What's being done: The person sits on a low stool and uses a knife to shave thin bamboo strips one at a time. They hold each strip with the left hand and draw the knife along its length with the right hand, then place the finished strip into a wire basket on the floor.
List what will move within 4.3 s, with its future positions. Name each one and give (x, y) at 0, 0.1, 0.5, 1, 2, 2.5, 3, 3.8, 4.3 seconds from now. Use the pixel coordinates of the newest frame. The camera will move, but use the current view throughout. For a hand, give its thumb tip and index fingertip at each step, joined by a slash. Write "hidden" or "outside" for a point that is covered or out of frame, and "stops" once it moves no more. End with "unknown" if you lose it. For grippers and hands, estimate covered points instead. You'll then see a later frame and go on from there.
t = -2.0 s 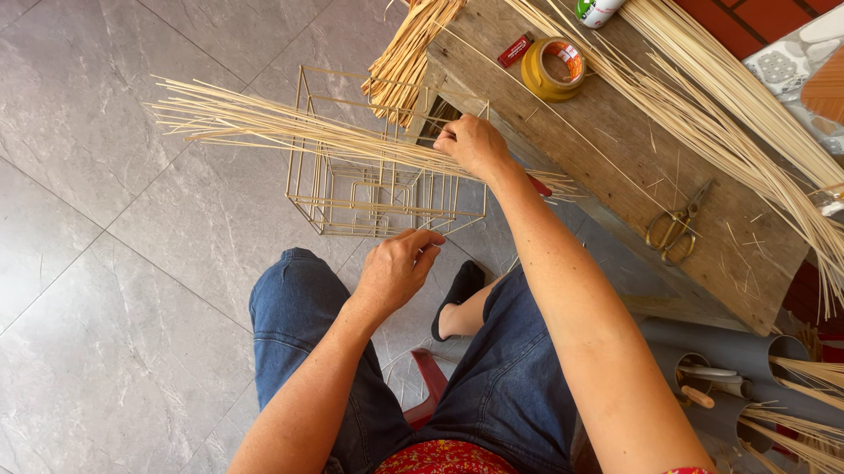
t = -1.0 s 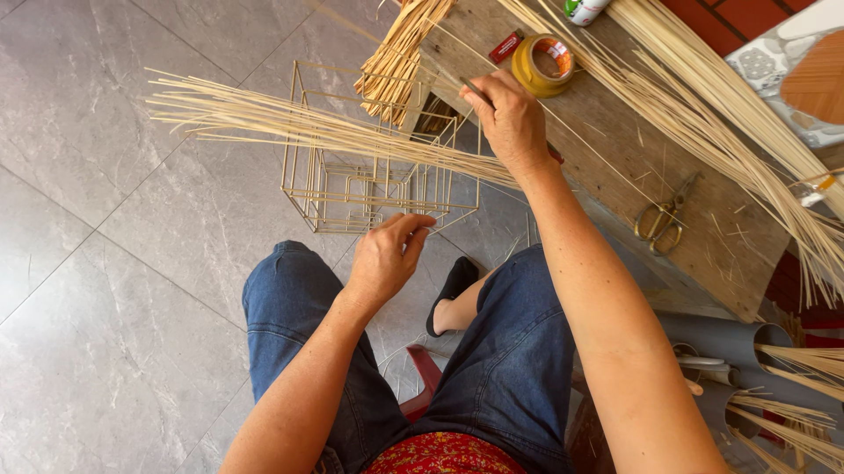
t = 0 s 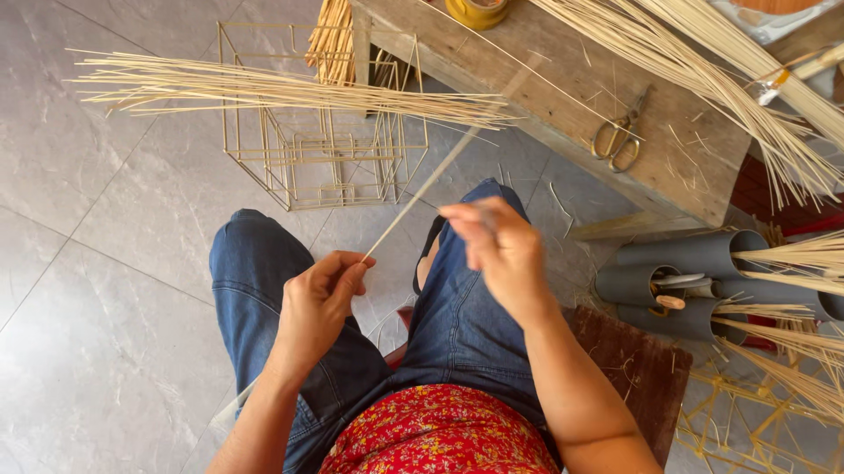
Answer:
knife with black and red handle: (498, 248) (506, 274) (465, 327) (485, 305) (449, 330) (522, 281) (569, 276) (550, 263) (475, 308)
thin bamboo strip: (376, 246) (390, 237) (415, 259) (410, 270) (463, 250) (405, 267) (382, 237) (379, 271) (437, 222)
left hand: (361, 270)/(369, 262) (364, 274)/(372, 266) (381, 295)/(384, 287) (353, 314)/(358, 307) (378, 292)/(382, 283) (314, 310)/(322, 301) (305, 295)/(312, 289) (302, 309)/(311, 299) (365, 276)/(372, 266)
right hand: (472, 224)/(449, 217) (501, 223)/(458, 226) (445, 278)/(416, 240) (467, 258)/(441, 225) (421, 290)/(394, 261) (520, 231)/(495, 219) (584, 222)/(571, 185) (559, 211)/(547, 192) (463, 281)/(441, 242)

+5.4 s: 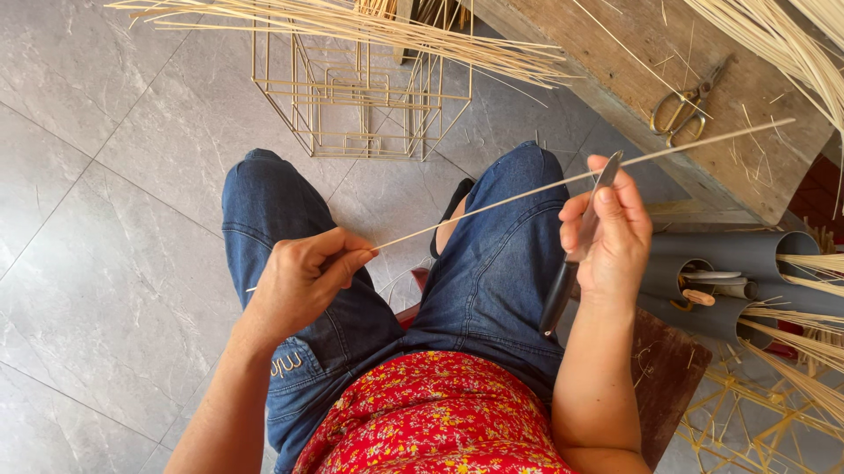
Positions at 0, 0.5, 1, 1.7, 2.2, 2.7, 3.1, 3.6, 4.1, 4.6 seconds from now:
knife with black and red handle: (579, 245) (496, 270) (522, 256) (518, 260) (521, 260) (519, 250) (539, 247) (453, 297) (512, 250) (447, 296)
thin bamboo strip: (522, 195) (538, 177) (541, 175) (544, 174) (553, 170) (549, 166) (579, 157) (544, 170) (561, 152) (520, 150)
left hand: (368, 254)/(370, 252) (395, 242)/(401, 233) (400, 248)/(406, 234) (544, 271)/(580, 230) (422, 243)/(431, 199) (446, 309)/(459, 228) (360, 255)/(366, 241) (401, 267)/(405, 252) (369, 282)/(376, 255) (402, 267)/(399, 256)
right hand: (607, 182)/(596, 156) (478, 226)/(459, 205) (521, 205)/(503, 186) (516, 207)/(499, 191) (518, 208)/(501, 192) (522, 202)/(505, 183) (551, 191)/(531, 165) (433, 258)/(408, 233) (510, 197)/(490, 176) (424, 261)/(400, 236)

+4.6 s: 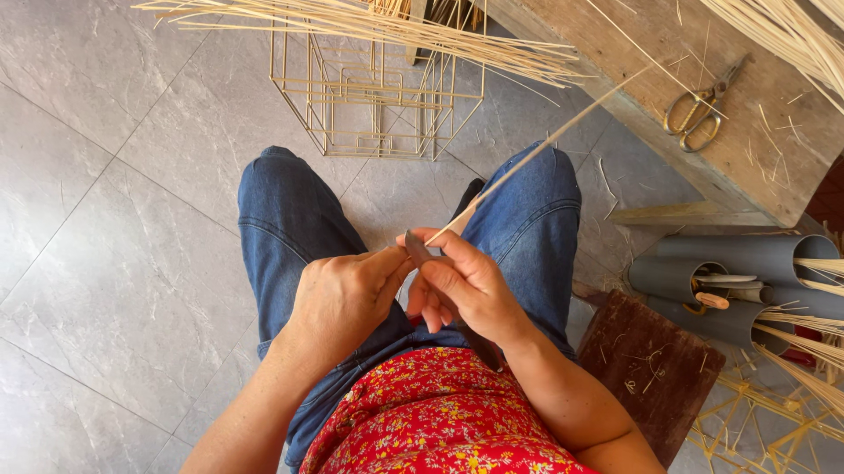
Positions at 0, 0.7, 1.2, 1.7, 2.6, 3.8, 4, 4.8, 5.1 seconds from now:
knife with black and red handle: (452, 300) (493, 273) (470, 286) (504, 259) (488, 266) (508, 255) (471, 277) (482, 275) (493, 262)
thin bamboo strip: (527, 158) (549, 168) (533, 143) (560, 145) (545, 146) (363, 247) (342, 276) (310, 284) (287, 294)
left hand: (408, 270)/(405, 260) (393, 290)/(414, 302) (408, 256)/(413, 255) (404, 265)/(403, 246) (372, 267)/(387, 286) (355, 252)/(363, 246) (400, 246)/(405, 238) (381, 245)/(387, 239) (374, 252)/(377, 247)
right hand: (430, 265)/(406, 239) (486, 229)/(458, 212) (452, 243)/(430, 227) (499, 207)/(477, 193) (477, 216)/(455, 206) (504, 202)/(484, 190) (461, 225)/(440, 214) (473, 228)/(455, 196) (482, 211)/(462, 194)

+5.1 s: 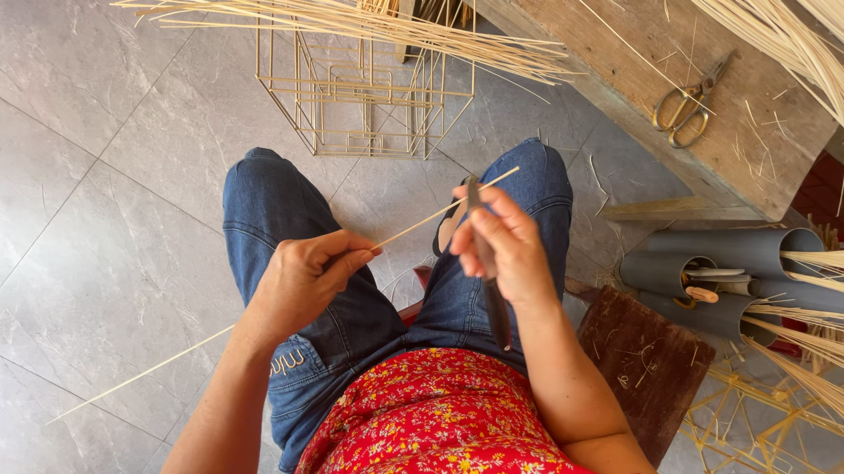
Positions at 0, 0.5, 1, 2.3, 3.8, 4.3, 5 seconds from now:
knife with black and red handle: (488, 263) (498, 272) (477, 267) (537, 248) (480, 269) (544, 246) (550, 238)
thin bamboo strip: (283, 299) (296, 287) (312, 282) (322, 257) (424, 225) (391, 227) (382, 239)
left hand: (368, 255)/(372, 250) (370, 245)/(376, 239) (385, 251)/(388, 247) (355, 240)/(358, 238) (384, 249)/(387, 244) (365, 243)/(369, 239) (361, 251)/(363, 247)
right hand: (476, 212)/(455, 196) (491, 222)/(474, 188) (465, 217)/(444, 206) (537, 194)/(535, 156) (466, 221)/(447, 207) (553, 191)/(537, 161) (563, 177)/(551, 159)

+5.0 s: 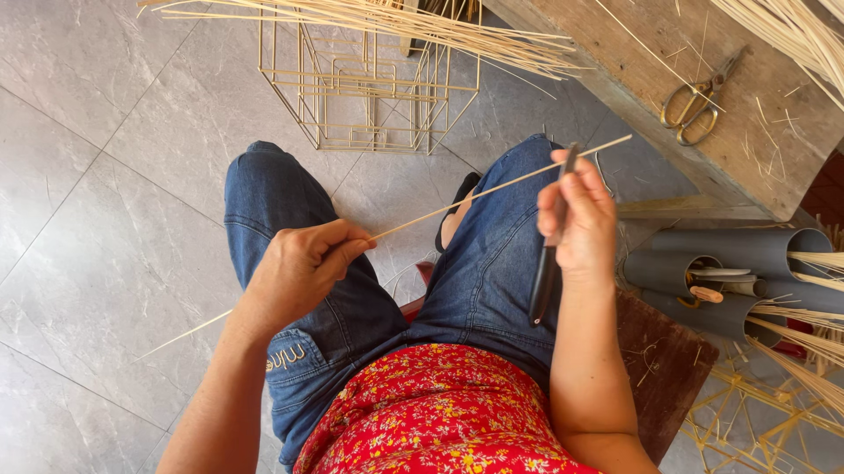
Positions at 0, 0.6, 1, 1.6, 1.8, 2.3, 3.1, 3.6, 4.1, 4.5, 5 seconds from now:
knife with black and red handle: (554, 234) (495, 257) (476, 263) (490, 268) (507, 252) (486, 263) (600, 156) (553, 73) (512, 54) (521, 98) (513, 70)
thin bamboo strip: (385, 234) (487, 187) (501, 168) (524, 187) (553, 177) (542, 153) (674, 70) (575, 4) outside stops
left hand: (364, 246)/(366, 242) (389, 237)/(393, 231) (387, 240)/(387, 236) (398, 240)/(399, 235) (380, 232)/(385, 224) (386, 240)/(386, 232) (327, 176)/(331, 165) (357, 179)/(367, 170) (368, 174)/(379, 165) (366, 179)/(378, 171) (365, 180)/(376, 174)
right hand: (568, 173)/(556, 154) (482, 211)/(459, 191) (464, 214)/(445, 200) (483, 219)/(466, 190) (495, 201)/(476, 186) (478, 211)/(460, 195) (648, 94)/(645, 74) (594, 19)/(586, 15) (485, 30)/(483, 35) (435, 39)/(442, 46) (422, 41)/(429, 45)

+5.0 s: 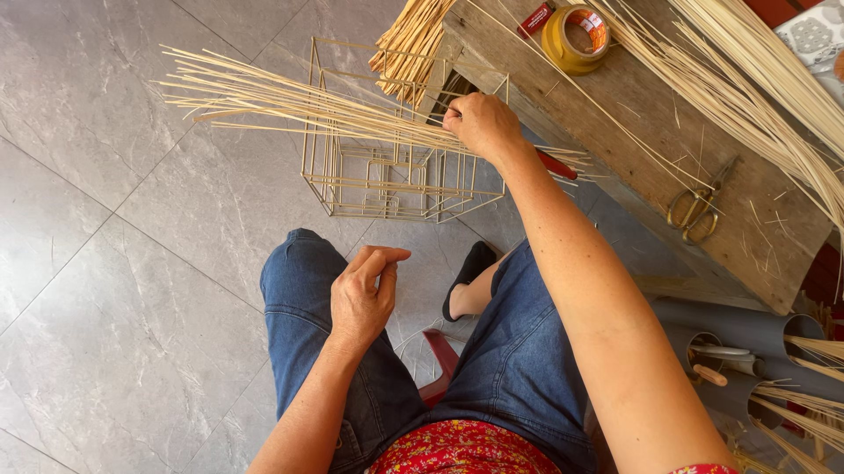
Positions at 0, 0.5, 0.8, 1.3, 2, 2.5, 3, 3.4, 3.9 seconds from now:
knife with black and red handle: (530, 153) (516, 125) (499, 220) (510, 279) (500, 353) (497, 365) (495, 356) (489, 345) (561, 300)
thin bamboo strip: hidden (455, 94) (446, 200) (432, 289) (414, 259) (454, 275) (467, 284) (501, 255) (450, 295)
left hand: (392, 261)/(403, 255) (390, 261)/(400, 252) (369, 254)/(388, 252) (424, 308)/(432, 308) (389, 324)/(408, 321) (391, 355)/(406, 372) (416, 348)/(431, 364) (425, 319)/(434, 316) (375, 341)/(386, 342)
right hand: (445, 122)/(451, 125) (451, 105)/(450, 91) (438, 216)/(426, 207) (461, 284)/(450, 266) (470, 304)/(443, 279) (460, 321)/(427, 301) (474, 315)/(448, 294) (470, 303)/(451, 284) (558, 249)/(541, 233)

